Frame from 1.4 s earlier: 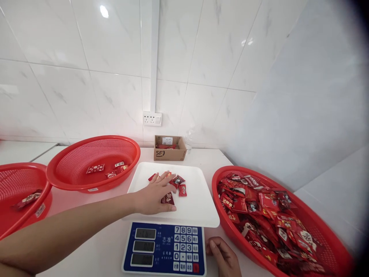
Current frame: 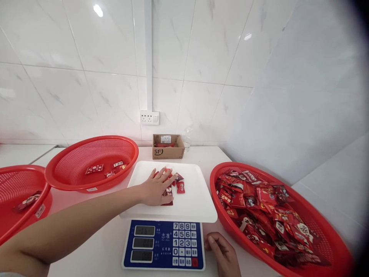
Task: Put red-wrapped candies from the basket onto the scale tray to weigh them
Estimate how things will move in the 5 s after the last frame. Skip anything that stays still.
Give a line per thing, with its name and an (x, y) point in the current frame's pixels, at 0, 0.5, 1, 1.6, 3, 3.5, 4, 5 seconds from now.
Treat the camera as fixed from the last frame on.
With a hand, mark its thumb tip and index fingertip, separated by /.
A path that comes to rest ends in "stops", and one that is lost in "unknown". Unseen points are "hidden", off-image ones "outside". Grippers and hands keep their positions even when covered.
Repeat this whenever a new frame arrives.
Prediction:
red candy packet with gold print: hidden (157, 175) (157, 175) hidden (161, 178) (162, 179) (163, 180) (158, 177)
left hand: (174, 198)/(177, 175) (179, 197)/(189, 191) (181, 194)/(181, 194) (180, 194)/(183, 180) (161, 184)/(163, 179) (175, 185)/(174, 171) (170, 185)/(171, 171) (112, 224)/(115, 229)
right hand: (209, 234)/(207, 247) (209, 234)/(207, 247) (209, 234)/(207, 247) (209, 234)/(207, 246) (209, 234)/(207, 246) (209, 234)/(207, 246) (209, 235)/(207, 247) (170, 206)/(167, 195)

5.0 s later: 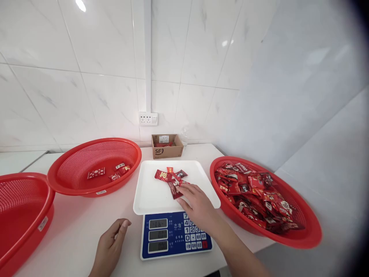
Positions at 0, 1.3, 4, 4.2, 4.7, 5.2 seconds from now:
maroon candy packet with white lettering: (176, 189) (167, 191) stops
right hand: (181, 198)/(176, 189) (247, 209)/(243, 206) (213, 185)/(212, 180) (214, 184)/(210, 177) (222, 180)/(218, 176) (227, 176)/(225, 163)

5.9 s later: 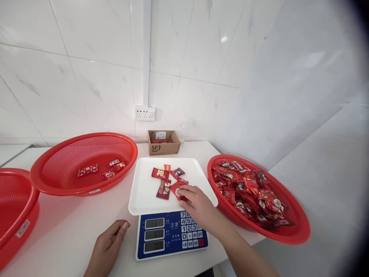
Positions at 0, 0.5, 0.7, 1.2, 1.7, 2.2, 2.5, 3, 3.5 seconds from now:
red candy packet with gold print: (160, 174) (160, 174) (160, 174) (160, 174) (160, 174) (160, 174) (160, 174) (165, 178) (165, 179)
left hand: (129, 225)/(129, 229) (129, 225)/(129, 230) (130, 226)/(130, 230) (129, 224)/(129, 231) (129, 208)/(128, 210) (165, 163)/(171, 165) (167, 166)/(170, 167) (169, 168)/(171, 169) (169, 169)/(171, 169)
right hand: (181, 199)/(175, 191) (181, 193)/(174, 186) (187, 187)/(179, 182) (188, 189)/(182, 184) (205, 204)/(199, 198) (204, 210)/(197, 201) (210, 210)/(203, 202) (202, 197)/(196, 189) (182, 182)/(177, 173)

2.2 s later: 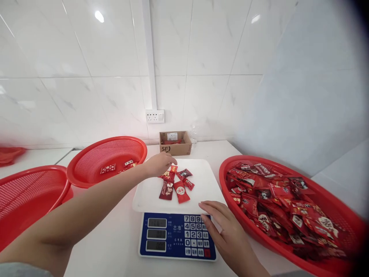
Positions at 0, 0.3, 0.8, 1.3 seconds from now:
left hand: (169, 163)/(176, 166) (173, 166)/(177, 168) (174, 169)/(178, 170) (175, 170)/(178, 170)
right hand: (205, 215)/(198, 205) (213, 217)/(206, 207) (205, 201)/(199, 192) (186, 183)/(182, 174)

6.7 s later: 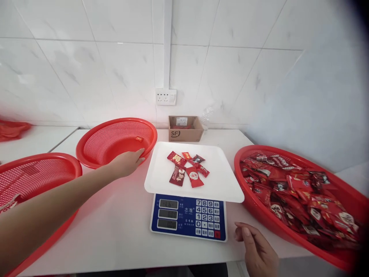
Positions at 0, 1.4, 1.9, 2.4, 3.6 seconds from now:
maroon candy packet with white lettering: (178, 176) (176, 174) (178, 184) hidden (139, 152)
red candy packet with gold print: (176, 159) (176, 159) (176, 159) (176, 159) (188, 162)
small orange-red candy: (186, 155) (186, 155) (186, 155) (185, 157) (192, 160)
red candy packet with round white logo: (194, 176) (189, 177) (187, 173) hidden (135, 139)
left hand: (144, 157)/(144, 149) (181, 178)/(187, 169) (186, 159)/(189, 168) (146, 139)/(149, 138) (192, 166)/(189, 162)
right hand: (241, 227)/(235, 226) (190, 181)/(184, 167) (184, 175)/(183, 163) (193, 170)/(190, 160) (196, 164)/(189, 159)

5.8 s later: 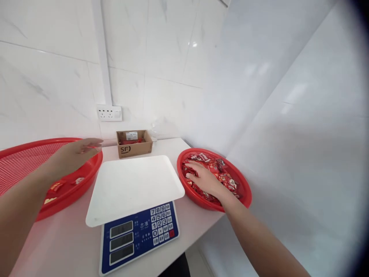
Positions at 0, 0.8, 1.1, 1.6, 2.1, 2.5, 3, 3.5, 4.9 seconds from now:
red KitKat packet: hidden hidden hidden (193, 177) (157, 173) (118, 188) (123, 184) (123, 184) (122, 188)
left hand: (100, 149)/(98, 149) (118, 186)/(120, 177) (116, 189)/(119, 180) (111, 188)/(113, 179) (119, 190)/(123, 182) (114, 186)/(114, 194) (113, 187)/(115, 198) (110, 189)/(112, 203) (109, 198)/(127, 189)
right hand: (188, 173)/(184, 165) (192, 195)/(181, 185) (185, 189)/(180, 183) (188, 177)/(186, 170) (153, 173)/(157, 164) (117, 174)/(115, 175) (124, 168)/(130, 180) (124, 166)/(134, 179) (134, 195)/(120, 197)

